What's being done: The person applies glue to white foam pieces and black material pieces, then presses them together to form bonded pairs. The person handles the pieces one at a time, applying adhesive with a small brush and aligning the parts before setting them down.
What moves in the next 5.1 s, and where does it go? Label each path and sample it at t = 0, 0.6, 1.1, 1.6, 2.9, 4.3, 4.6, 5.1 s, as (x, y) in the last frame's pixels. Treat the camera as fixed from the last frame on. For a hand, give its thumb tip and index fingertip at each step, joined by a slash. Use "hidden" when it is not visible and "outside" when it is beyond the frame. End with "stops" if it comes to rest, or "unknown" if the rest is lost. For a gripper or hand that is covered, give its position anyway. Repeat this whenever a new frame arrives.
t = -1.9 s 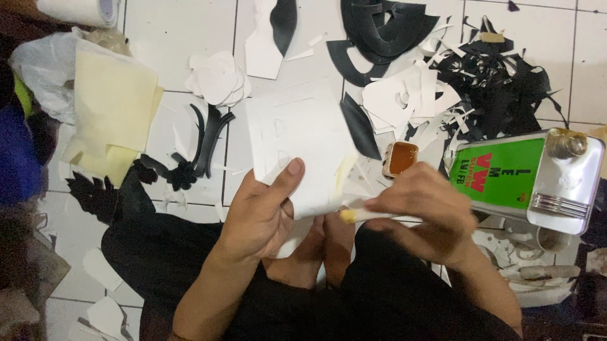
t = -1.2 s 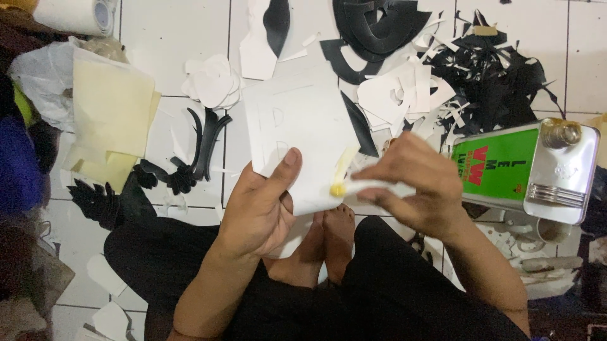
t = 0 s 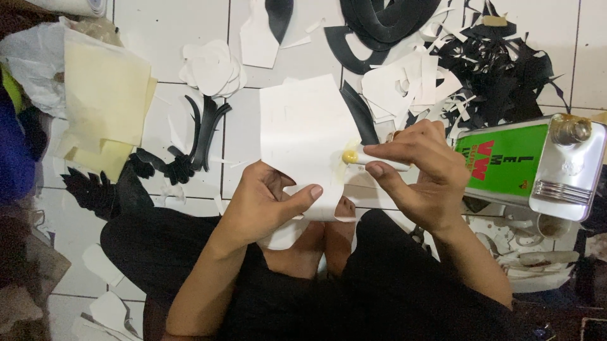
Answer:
white foam cutout piece: (308, 161) (307, 157) (308, 150) (307, 154) (312, 165) (313, 177) (307, 178) (305, 180)
small white glue brush: (376, 160) (367, 182) (371, 231) (334, 231) (355, 175) (347, 191) (350, 189) (345, 199)
left hand: (319, 189)/(316, 162) (316, 180)/(311, 154) (307, 161)/(303, 141) (305, 175)/(305, 165) (309, 178)/(321, 165) (308, 209)/(317, 157) (306, 186)/(317, 178) (302, 184)/(312, 166)
right hand: (366, 159)/(369, 148) (351, 187)/(353, 170) (365, 241)/(360, 233) (328, 239)/(321, 230) (349, 173)/(351, 168) (347, 200)/(343, 188) (344, 195)/(346, 185) (347, 208)/(345, 193)

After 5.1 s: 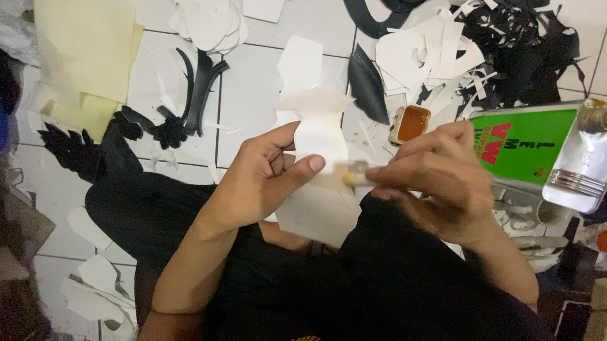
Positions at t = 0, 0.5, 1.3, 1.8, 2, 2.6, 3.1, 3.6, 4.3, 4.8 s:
white foam cutout piece: (322, 156) (327, 164) (319, 158) (326, 158) (328, 164) (238, 113) (194, 139) (206, 143) (257, 133) (309, 135)
small white glue brush: (370, 181) (372, 172) (386, 206) (394, 190) (408, 154) (430, 165) (410, 155) hidden hidden hidden
black leaf-shaped piece: (366, 85) (366, 85) (366, 85) (366, 85) (366, 85) (366, 85) (366, 85) (375, 83) (389, 78) (384, 139)
left hand: (320, 161)/(331, 139) (328, 192)/(342, 139) (323, 174)/(324, 118) (327, 187)/(334, 130) (327, 194)/(341, 140) (233, 119)/(228, 86) (181, 135)/(186, 105) (218, 167)/(199, 115) (255, 138)/(257, 121) (298, 142)/(307, 126)
right hand: (371, 192)/(370, 174) (369, 180)/(366, 168) (397, 221)/(367, 217) (400, 207)/(371, 196) (390, 165)/(382, 161) (422, 168)/(433, 168) (403, 161)/(411, 157) (396, 112)/(400, 105) (384, 82)/(393, 77) (367, 148)/(380, 131)

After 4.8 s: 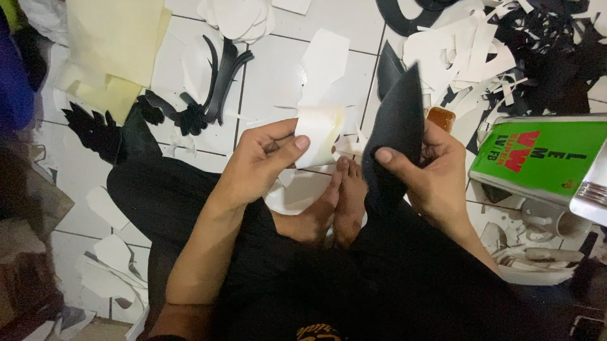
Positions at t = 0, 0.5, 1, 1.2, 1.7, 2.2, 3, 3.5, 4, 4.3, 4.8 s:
white foam cutout piece: (319, 135) (327, 143) (329, 150) (334, 149) (335, 149) (334, 147) (334, 142) (336, 143) (340, 157) stops
black leaf-shaped piece: (395, 142) (389, 159) (389, 170) (390, 171) (385, 173) (385, 174) (380, 177) (368, 207) (367, 192) (367, 190) (354, 198)
left hand: (307, 142)/(317, 126) (310, 171)/(324, 139) (296, 145)/(329, 132) (297, 151)/(331, 136) (297, 154)/(330, 140) (295, 158)/(328, 141) (337, 185)/(337, 151) (330, 187)/(330, 161) (319, 197)/(318, 177) (327, 192)/(315, 177) (343, 185)/(319, 186)
right hand: (378, 152)/(392, 135) (368, 171)/(388, 148) (368, 176)/(383, 161) (367, 176)/(385, 162) (361, 177)/(379, 160) (359, 176)/(378, 160) (356, 180)/(378, 167) (361, 211)/(370, 202) (370, 188)/(378, 178) (365, 191)/(374, 182) (366, 193)/(372, 187)

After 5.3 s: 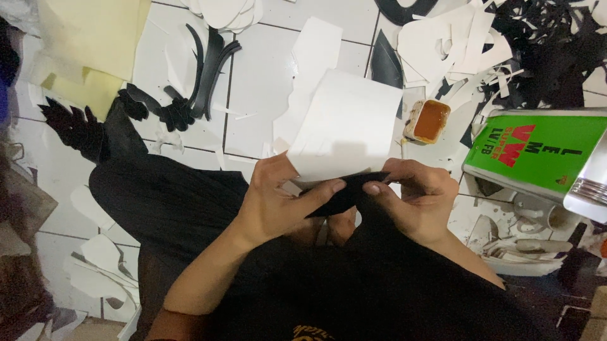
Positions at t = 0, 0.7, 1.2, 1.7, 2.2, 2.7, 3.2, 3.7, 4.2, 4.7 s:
white foam cutout piece: (341, 137) (343, 142) (341, 141) (346, 128) (321, 125) (318, 124) (319, 126) (311, 124) (314, 130) (310, 134)
black leaf-shaped piece: (347, 194) (350, 196) (353, 203) (362, 176) (360, 145) (360, 141) (362, 135) (351, 114) (352, 115) (347, 115)
left hand: (337, 184)/(338, 162) (341, 187)/(329, 156) (349, 192)/(327, 157) (334, 177)/(326, 173) (337, 138)/(324, 150) (325, 145)/(322, 160) (334, 142)/(327, 163) (332, 127)/(325, 132) (335, 124)/(329, 121) (344, 158)/(327, 122)
right hand: (375, 184)/(383, 180) (367, 185)/(372, 182) (375, 173)/(378, 173) (391, 121)/(395, 135) (342, 156)/(348, 152) (345, 152)/(352, 149) (348, 159)/(353, 146) (354, 152)/(354, 138) (353, 155)/(353, 138) (354, 167)/(347, 146)

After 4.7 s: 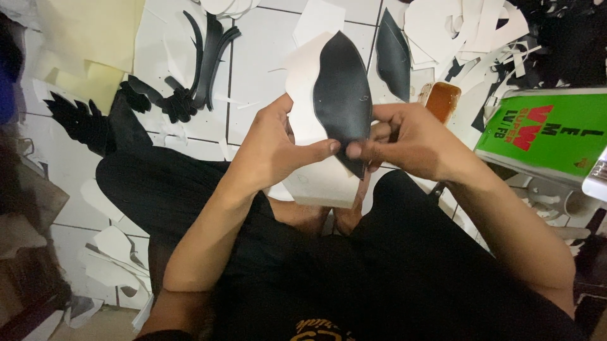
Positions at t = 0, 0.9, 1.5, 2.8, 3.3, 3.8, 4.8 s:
white foam cutout piece: (305, 123) (297, 111) (332, 113) (333, 123) stops
black leaf-shaped piece: (343, 102) (341, 103) (365, 139) (352, 162) (353, 176) (351, 167) (361, 167)
left hand: (339, 148)/(322, 110) (315, 124)/(304, 126) (331, 164)/(332, 154) (330, 165)/(332, 148) (338, 176)/(345, 147) (336, 169)/(340, 142) (341, 176)/(342, 147)
right hand: (353, 156)/(345, 135) (334, 170)/(341, 160) (343, 162)/(342, 142) (357, 163)/(360, 147) (356, 169)/(365, 160) (366, 160)/(367, 151) (368, 165)/(370, 134)

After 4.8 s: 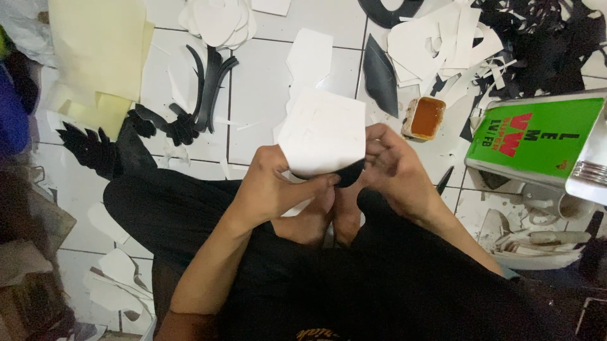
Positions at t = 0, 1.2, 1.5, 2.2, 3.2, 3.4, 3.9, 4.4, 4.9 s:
white foam cutout piece: (322, 137) (321, 135) (319, 138) (290, 132) (292, 109) (331, 126) (334, 133) (331, 132) (322, 154)
black leaf-shaped piece: (347, 174) (351, 153) (351, 150) (323, 121) (327, 117) (343, 164) (343, 166) (342, 167) (350, 174)
left hand: (330, 183)/(329, 157) (334, 166)/(326, 166) (331, 159)/(322, 168) (318, 140)/(305, 130) (310, 141)/(304, 141) (319, 176)/(318, 169) (320, 168)/(316, 159) (317, 173)/(310, 168) (327, 186)/(327, 176)
right hand: (354, 172)/(355, 144) (329, 148)/(338, 129) (326, 132)/(340, 116) (321, 172)/(323, 142) (331, 193)/(329, 162) (336, 145)/(328, 132) (338, 139)/(343, 123) (358, 142)/(364, 140) (369, 108)/(365, 107)

